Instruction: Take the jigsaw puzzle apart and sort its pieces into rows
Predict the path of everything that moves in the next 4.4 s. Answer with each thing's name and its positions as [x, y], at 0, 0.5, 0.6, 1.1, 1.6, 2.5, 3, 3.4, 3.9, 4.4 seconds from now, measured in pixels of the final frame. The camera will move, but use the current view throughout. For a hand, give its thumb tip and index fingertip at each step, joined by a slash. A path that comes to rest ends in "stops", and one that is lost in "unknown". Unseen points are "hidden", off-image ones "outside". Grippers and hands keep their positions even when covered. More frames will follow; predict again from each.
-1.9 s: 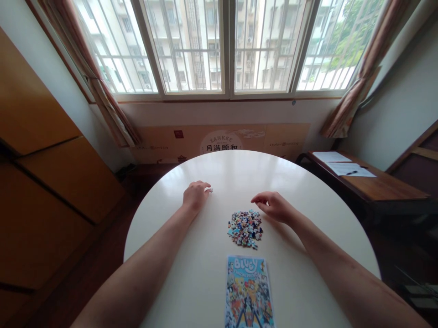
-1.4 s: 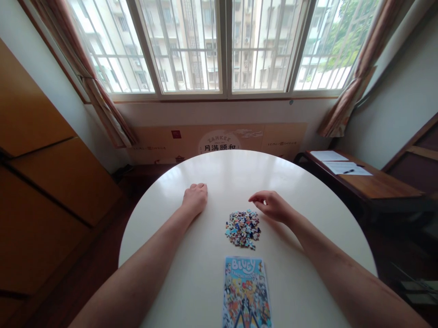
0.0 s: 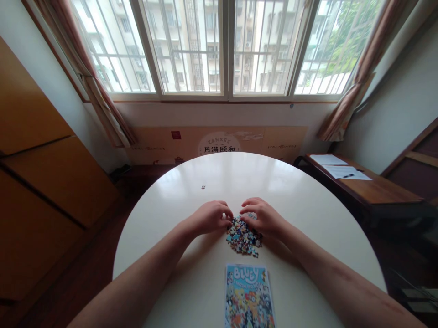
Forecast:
small pale multicolored jigsaw piece: hidden hidden hidden [240, 209] [239, 209] [194, 187] [197, 186] stops
left hand: [229, 224]/[234, 222] [229, 224]/[233, 222] [229, 224]/[233, 223] [230, 211]/[234, 208] [242, 211]/[243, 209] [193, 186]/[193, 186] [196, 186]/[197, 187] stops
right hand: [242, 218]/[240, 216] [241, 220]/[240, 220] [241, 219]/[239, 219] [244, 211]/[243, 211] [242, 214]/[240, 211] [260, 197]/[258, 198] stops

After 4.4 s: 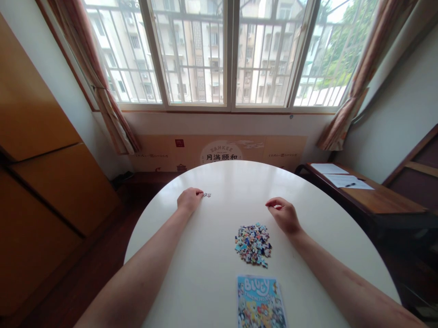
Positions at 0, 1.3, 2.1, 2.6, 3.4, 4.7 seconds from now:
small dark blue jigsaw piece: hidden hidden [251, 221] [250, 222] [238, 214] [222, 193]
left hand: [202, 194]/[203, 194] [241, 226]/[245, 227] [240, 224]/[247, 226] [234, 220]/[249, 226] [235, 216]/[238, 215] [221, 202]/[222, 197]
right hand: [269, 205]/[266, 206] [265, 224]/[252, 228] [254, 221]/[253, 221] [260, 212]/[258, 215] [269, 209]/[257, 207] [264, 215]/[255, 216]

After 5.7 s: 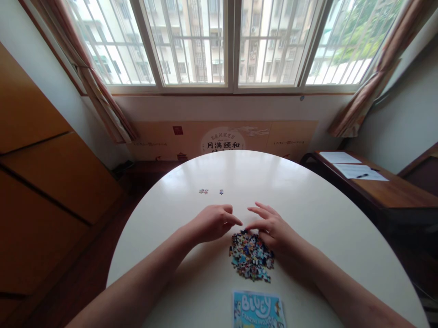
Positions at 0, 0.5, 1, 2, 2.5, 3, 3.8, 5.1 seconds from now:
small dark teal jigsaw piece: [243, 231] [241, 221] [218, 203] [217, 191] hidden hidden [218, 192] [218, 192]
left hand: [233, 222]/[243, 228] [230, 219]/[241, 222] [215, 204]/[214, 211] [222, 200]/[221, 192] [221, 198]/[219, 192] [221, 197]/[220, 191] [244, 240]/[248, 237] [206, 209]/[211, 204]
right hand: [264, 232]/[245, 231] [266, 223]/[250, 220] [266, 223]/[252, 221] [263, 222]/[250, 222] [264, 222]/[251, 222] [265, 223]/[252, 224] [266, 222]/[255, 226] [265, 221]/[256, 226]

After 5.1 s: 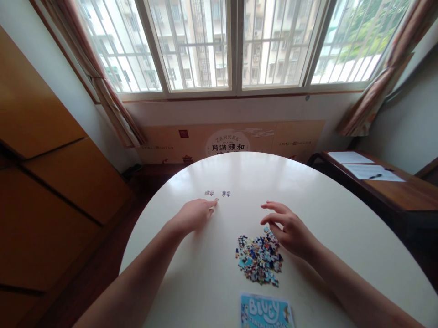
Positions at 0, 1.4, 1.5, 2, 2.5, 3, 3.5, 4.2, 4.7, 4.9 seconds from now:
left hand: [212, 210]/[217, 205] [213, 202]/[217, 195] [213, 202]/[217, 194] [209, 203]/[211, 198] [209, 203]/[212, 197] [212, 202]/[213, 197] [215, 202]/[217, 196] [220, 203]/[221, 196] stops

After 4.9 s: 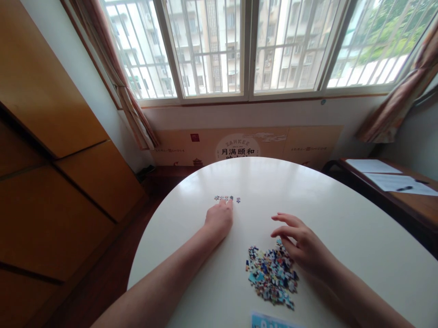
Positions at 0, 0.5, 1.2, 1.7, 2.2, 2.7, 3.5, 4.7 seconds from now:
left hand: [229, 208]/[230, 203] [229, 208]/[230, 202] [207, 190]/[210, 199] [201, 196]/[204, 191] [204, 196]/[205, 190] [204, 196]/[206, 190] [205, 193]/[206, 190] [205, 200]/[215, 196]
right hand: [284, 236]/[273, 240] [283, 237]/[274, 241] [270, 229]/[258, 222] [239, 197]/[234, 198] [237, 200]/[231, 199] [242, 195]/[237, 200] [240, 198]/[234, 199] [239, 199]/[233, 199]

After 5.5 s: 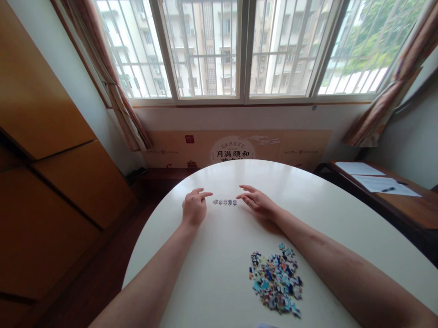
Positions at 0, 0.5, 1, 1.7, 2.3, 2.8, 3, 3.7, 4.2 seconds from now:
small blue and white jigsaw piece: hidden hidden hidden [276, 235] [273, 234] [271, 238] [254, 231] [209, 214] [209, 212]
left hand: [200, 197]/[211, 194] [249, 232]/[244, 236] [251, 226]/[239, 231] [250, 222]/[240, 230] [261, 236]/[274, 235] [264, 240]/[274, 240] [251, 234]/[256, 235] [205, 212]/[206, 212] [208, 213]/[212, 210]
right hand: [242, 197]/[237, 199] [258, 198]/[255, 197] [277, 238]/[270, 229] [276, 230]/[270, 224] [282, 231]/[275, 233] [292, 229]/[277, 229] [294, 230]/[279, 231] [292, 232]/[281, 234] [289, 232]/[281, 235]

